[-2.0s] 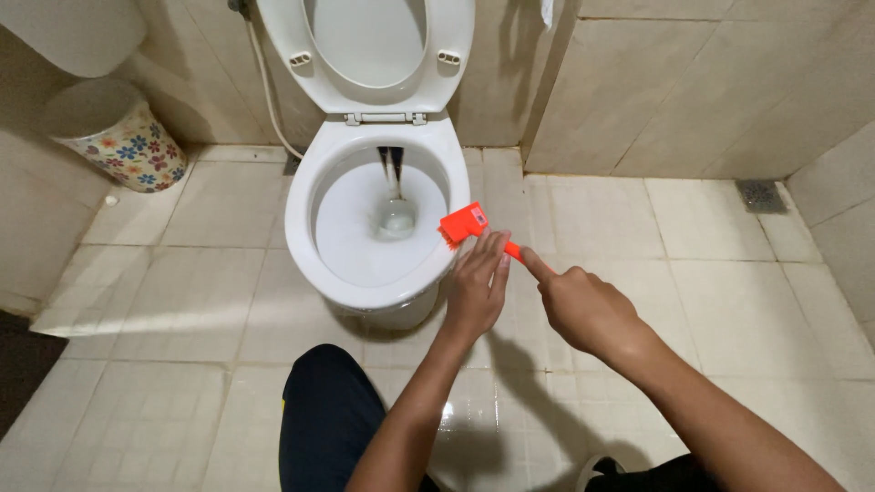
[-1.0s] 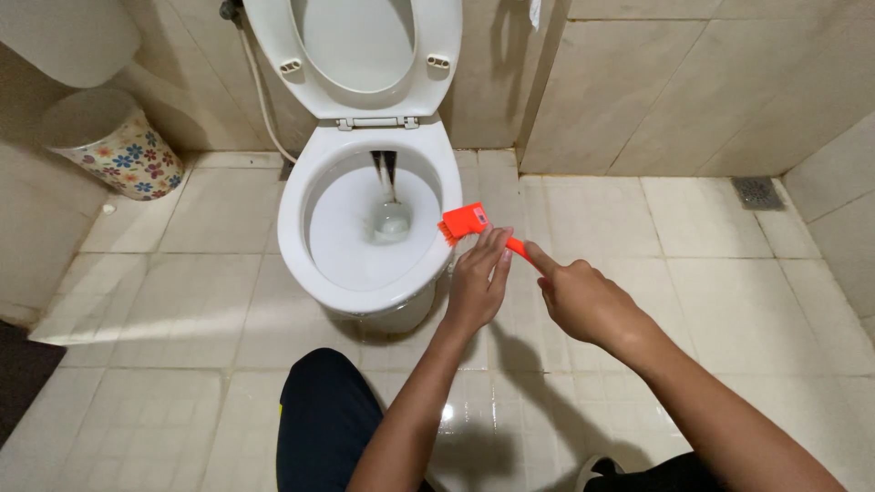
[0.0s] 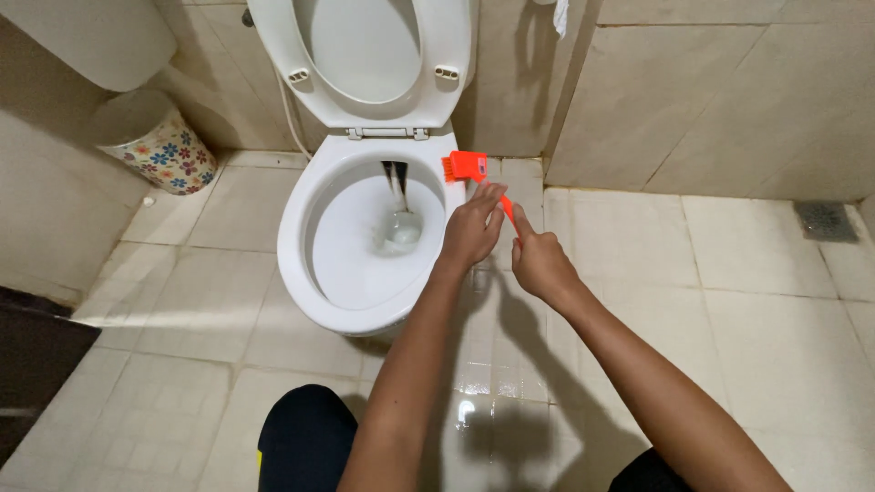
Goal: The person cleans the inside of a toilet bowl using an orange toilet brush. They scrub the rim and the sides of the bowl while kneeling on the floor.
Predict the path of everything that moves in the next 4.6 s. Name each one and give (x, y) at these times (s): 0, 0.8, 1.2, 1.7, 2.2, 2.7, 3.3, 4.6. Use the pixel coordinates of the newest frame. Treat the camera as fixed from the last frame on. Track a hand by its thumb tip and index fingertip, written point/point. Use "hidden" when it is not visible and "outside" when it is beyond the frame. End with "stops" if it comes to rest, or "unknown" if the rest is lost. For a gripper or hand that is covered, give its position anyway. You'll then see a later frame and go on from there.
orange toilet brush: (489, 186) (493, 225) (493, 264) (447, 306) (369, 324) (366, 314) (341, 305) (318, 267)
left hand: (498, 208)/(503, 186) (526, 251)/(518, 226) (537, 289)/(521, 262) (492, 323)/(471, 297) (415, 328)/(390, 306) (409, 317)/(383, 295) (374, 305)/(360, 287) (340, 277)/(335, 259)
right hand: (515, 243)/(517, 204) (563, 280)/(545, 238) (596, 309)/(554, 267) (559, 331)/(504, 294) (472, 325)/(423, 308) (450, 324)/(414, 300) (413, 316)/(382, 292) (377, 295)/(354, 267)

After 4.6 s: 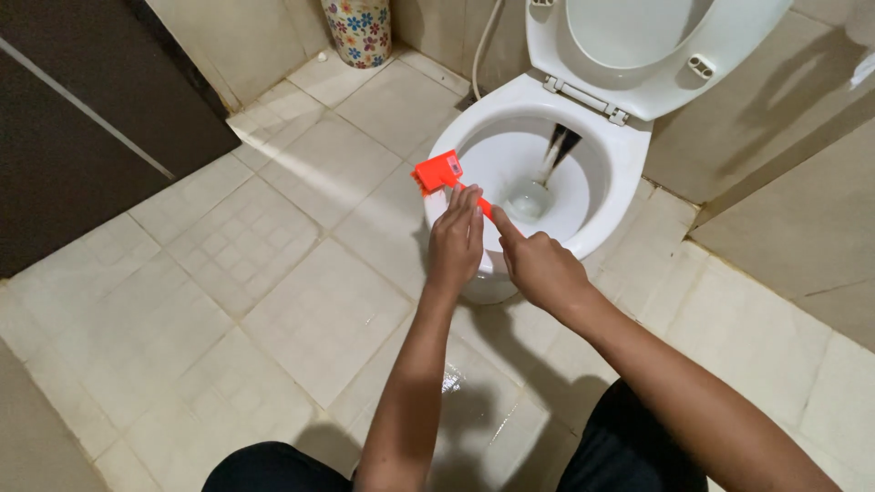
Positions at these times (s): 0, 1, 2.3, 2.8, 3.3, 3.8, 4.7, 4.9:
orange toilet brush: (462, 190) (463, 166) outside outside outside outside (583, 81) (548, 128)
left hand: (476, 209)/(478, 191) (479, 197)/(469, 175) outside outside outside outside (672, 75)/(609, 90) (651, 120)/(600, 143)
right hand: (503, 244)/(494, 207) (496, 210)/(509, 178) unknown

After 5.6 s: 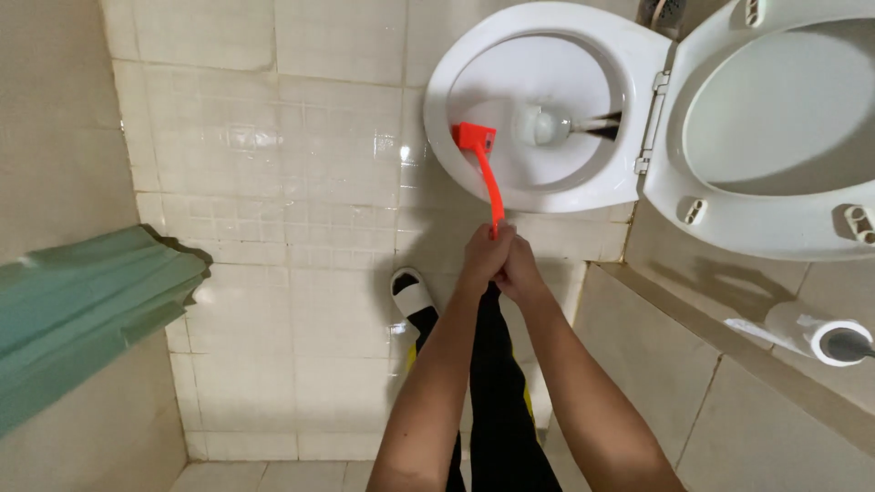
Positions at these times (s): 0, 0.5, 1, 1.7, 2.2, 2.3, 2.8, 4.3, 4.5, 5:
orange toilet brush: (488, 171) (486, 152) (491, 146) (483, 185) (478, 173) (473, 153) (468, 179) (494, 133) (503, 133) (484, 148)
left hand: (511, 227)/(503, 234) (500, 195)/(499, 207) (488, 193)/(494, 202) (478, 233)/(486, 247) (467, 224)/(473, 232) (462, 205)/(465, 211) (458, 234)/(460, 242) (483, 170)/(471, 188) (487, 171)/(472, 190) (455, 177)/(439, 195)
right hand: (504, 226)/(493, 236) (495, 205)/(485, 214) (501, 189)/(480, 209) (487, 229)/(479, 235) (477, 219)/(461, 219) (472, 197)/(456, 201) (467, 223)/(447, 232) (493, 162)/(472, 172) (501, 167)/(476, 174) (469, 177)/(442, 183)

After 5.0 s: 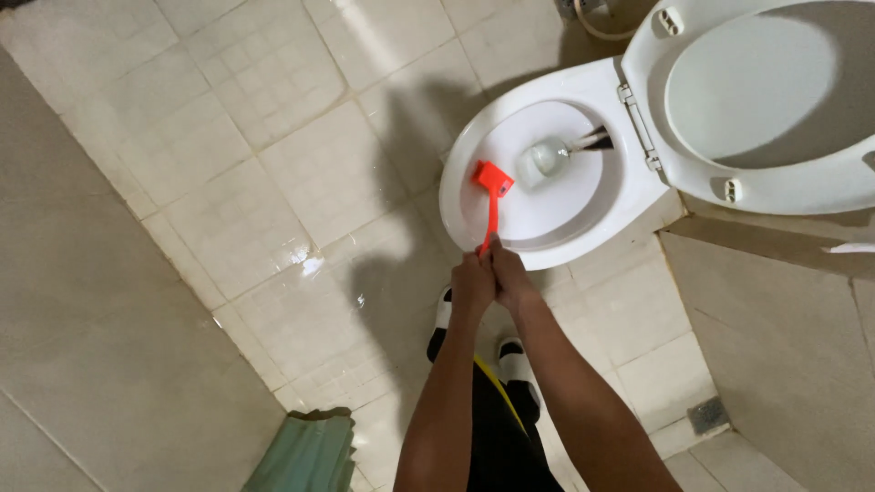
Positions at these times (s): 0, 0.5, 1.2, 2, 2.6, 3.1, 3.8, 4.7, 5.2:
orange toilet brush: (494, 208) (484, 252) (483, 266) (447, 244) (450, 227) (466, 215) (467, 213) (468, 200) (439, 220)
left hand: (485, 248)/(478, 262) (475, 285)/(466, 301) (460, 291)/(452, 314) (421, 274)/(412, 287) (427, 261)/(417, 272) (447, 245)/(434, 255) (448, 250)/(437, 256) (439, 253)/(427, 257) (414, 269)/(410, 272)
right hand: (494, 235)/(475, 251) (481, 274)/(464, 288) (471, 279)/(450, 293) (433, 264)/(411, 273) (438, 250)/(415, 262) (460, 231)/(435, 242) (458, 232)/(432, 244) (461, 225)/(434, 235) (428, 251)/(396, 267)

